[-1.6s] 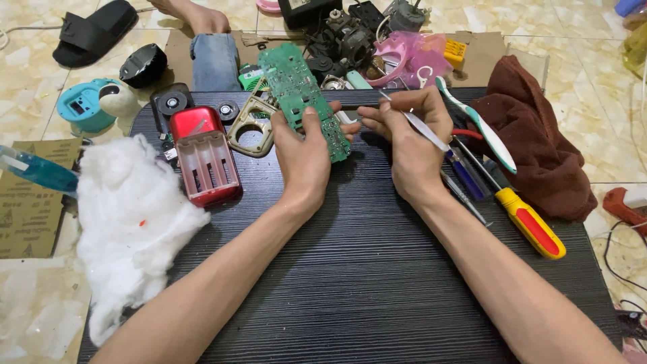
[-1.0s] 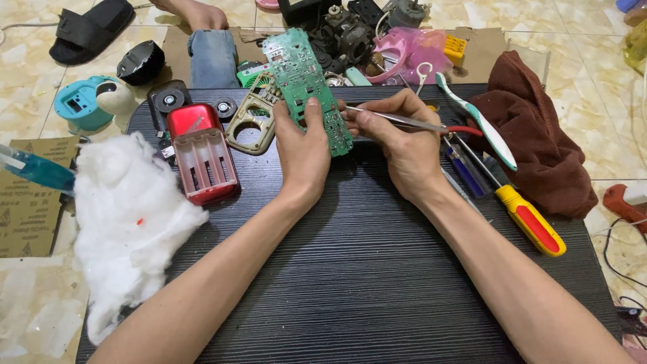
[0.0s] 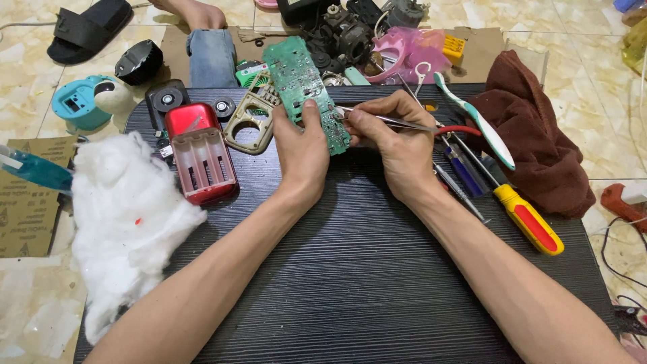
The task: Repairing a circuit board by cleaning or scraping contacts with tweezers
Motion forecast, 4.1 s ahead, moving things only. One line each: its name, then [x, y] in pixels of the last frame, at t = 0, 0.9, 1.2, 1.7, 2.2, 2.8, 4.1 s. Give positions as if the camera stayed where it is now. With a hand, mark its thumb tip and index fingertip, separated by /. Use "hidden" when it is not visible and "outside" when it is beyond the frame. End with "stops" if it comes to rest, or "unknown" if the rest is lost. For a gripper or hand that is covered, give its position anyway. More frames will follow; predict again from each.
green circuit board: [306, 95] [303, 91] [308, 89] [318, 77] [333, 83] [328, 86] [328, 88]
metal tweezers: [386, 119] [385, 119] [395, 114] [394, 113] [404, 111] [408, 111] [401, 116]
left hand: [314, 103]/[303, 101] [313, 100]/[301, 101] [324, 102]/[308, 97] [331, 97]/[319, 93] [340, 104]/[331, 95] [321, 99]/[326, 91] [323, 99]/[327, 92]
right hand: [355, 115]/[366, 114] [347, 116]/[360, 116] [364, 101]/[374, 103] [364, 104]/[373, 104] [376, 99]/[388, 101] [380, 95]/[389, 101] [363, 109]/[383, 116]

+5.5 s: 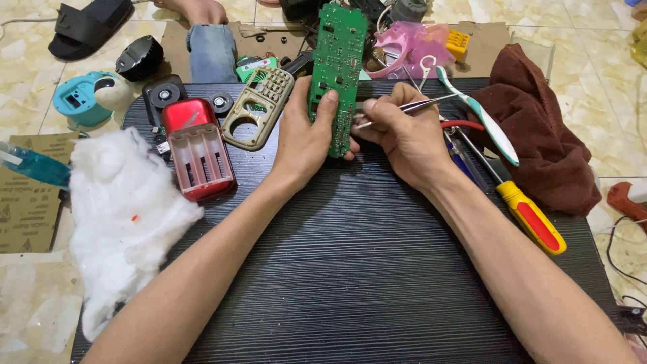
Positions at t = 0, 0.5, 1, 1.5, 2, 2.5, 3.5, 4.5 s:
green circuit board: [335, 80] [335, 85] [335, 83] [332, 80] [332, 81] [320, 79] [318, 80] [334, 93]
left hand: [326, 93]/[331, 84] [327, 98]/[330, 91] [325, 94]/[330, 87] [334, 93]/[332, 88] [327, 95]/[331, 89] [319, 89]/[315, 79] [334, 106]/[316, 82] [342, 113]/[332, 94]
right hand: [368, 103]/[390, 110] [364, 106]/[386, 113] [365, 102]/[382, 112] [359, 106]/[377, 115] [361, 106]/[377, 116] [375, 88]/[383, 95] [390, 82]/[371, 89] [380, 86]/[377, 79]

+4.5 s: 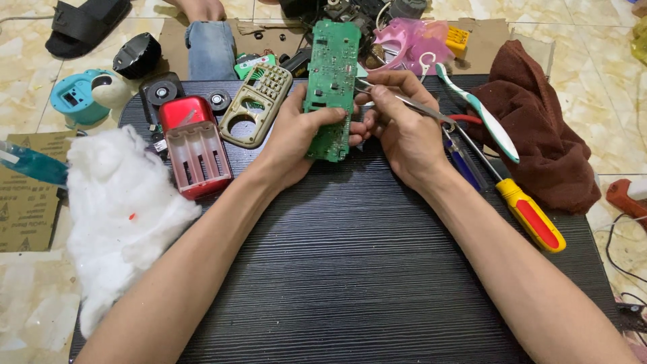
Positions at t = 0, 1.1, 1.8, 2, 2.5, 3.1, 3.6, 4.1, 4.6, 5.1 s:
green circuit board: [331, 91] [335, 118] [334, 107] [351, 112] [339, 116] [333, 115] stops
metal tweezers: [406, 101] [402, 103] [390, 106] [394, 108] [398, 101] [399, 100] [401, 102] [405, 103] [403, 110] [399, 109]
left hand: [340, 111]/[329, 91] [342, 102]/[354, 99] [318, 75]/[357, 79] [356, 105]/[334, 58] [332, 106]/[357, 92] [334, 99]/[340, 81] [322, 87]/[345, 84] [329, 94]/[348, 81] [343, 111]/[341, 85] [349, 101]/[343, 100]
right hand: [377, 84]/[375, 77] [374, 96]/[366, 88] [359, 94]/[351, 86] [367, 97]/[355, 92] [382, 84]/[371, 67] [393, 78]/[365, 69] [395, 79]/[369, 69] [393, 87]/[375, 66] [376, 99]/[365, 83] [370, 95]/[373, 86]

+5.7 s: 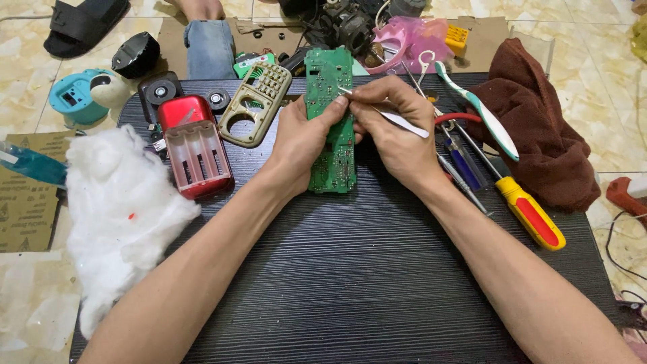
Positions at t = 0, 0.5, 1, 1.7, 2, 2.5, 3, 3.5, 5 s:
metal tweezers: [384, 112] [395, 106] [388, 111] [400, 105] [401, 106] [386, 115] [401, 101] [398, 106] [392, 112]
left hand: [348, 99]/[341, 108] [354, 97]/[344, 104] [351, 99]/[341, 107] [356, 107]/[341, 99] [354, 103]/[343, 103] [348, 103]/[338, 107] [355, 112]/[347, 94] [349, 104]/[334, 96] [348, 104]/[337, 104]
right hand: [353, 103]/[354, 95] [365, 95]/[368, 89] [355, 103]/[357, 95] [368, 96]/[376, 89] [372, 99]/[379, 94] [353, 105]/[357, 100] [379, 95]/[378, 86] [363, 104]/[370, 95] [350, 109]/[356, 103]

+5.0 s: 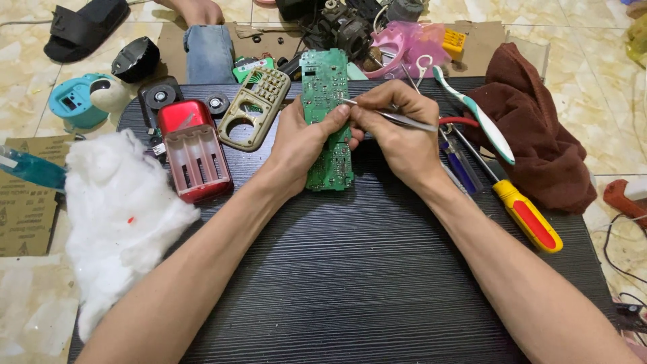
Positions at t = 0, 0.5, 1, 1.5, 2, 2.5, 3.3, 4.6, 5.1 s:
metal tweezers: [389, 114] [391, 109] [403, 104] [398, 107] [396, 107] [399, 104] [396, 107] stops
left hand: [346, 107]/[335, 107] [349, 104]/[335, 103] [354, 111]/[334, 87] [349, 120]/[329, 86] [342, 115]/[329, 94] [347, 111]/[323, 84] [360, 109]/[319, 86] [333, 88]/[328, 80] [310, 77]/[321, 87]
right hand: [348, 111]/[354, 105] [361, 99]/[366, 92] [369, 93]/[377, 86] [370, 99]/[376, 95] [365, 94]/[372, 91] [372, 93]/[379, 88] [358, 96]/[366, 87] [364, 93]/[372, 85] [360, 105]/[362, 95]

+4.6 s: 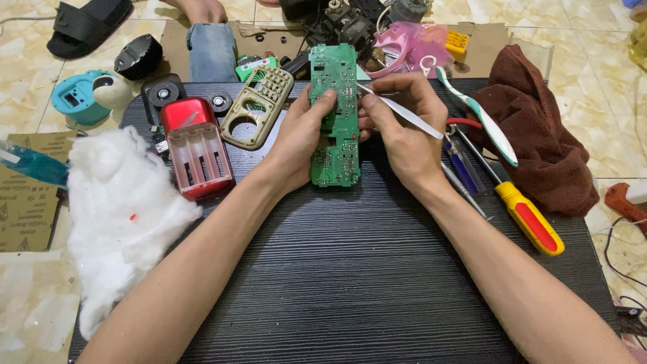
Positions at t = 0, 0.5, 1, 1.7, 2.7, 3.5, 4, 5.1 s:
green circuit board: [335, 115] [334, 109] [331, 113] [312, 116] [323, 129] [327, 143] [328, 146] [326, 156]
metal tweezers: [400, 110] [396, 111] [392, 115] [337, 152] [348, 153] [352, 160] [358, 158] [371, 167]
left hand: [336, 88]/[331, 80] [313, 77]/[323, 87] [305, 75]/[340, 79] [264, 83]/[331, 88] [286, 81]/[343, 96] [292, 78]/[339, 112] [301, 79]/[346, 124] [324, 83]/[362, 126]
right hand: [368, 93]/[376, 85] [363, 105]/[366, 95] [367, 97]/[362, 96] [310, 151]/[320, 140] [313, 147]/[316, 134] [319, 149]/[321, 140] [323, 153]/[324, 139] [328, 163]/[323, 150]

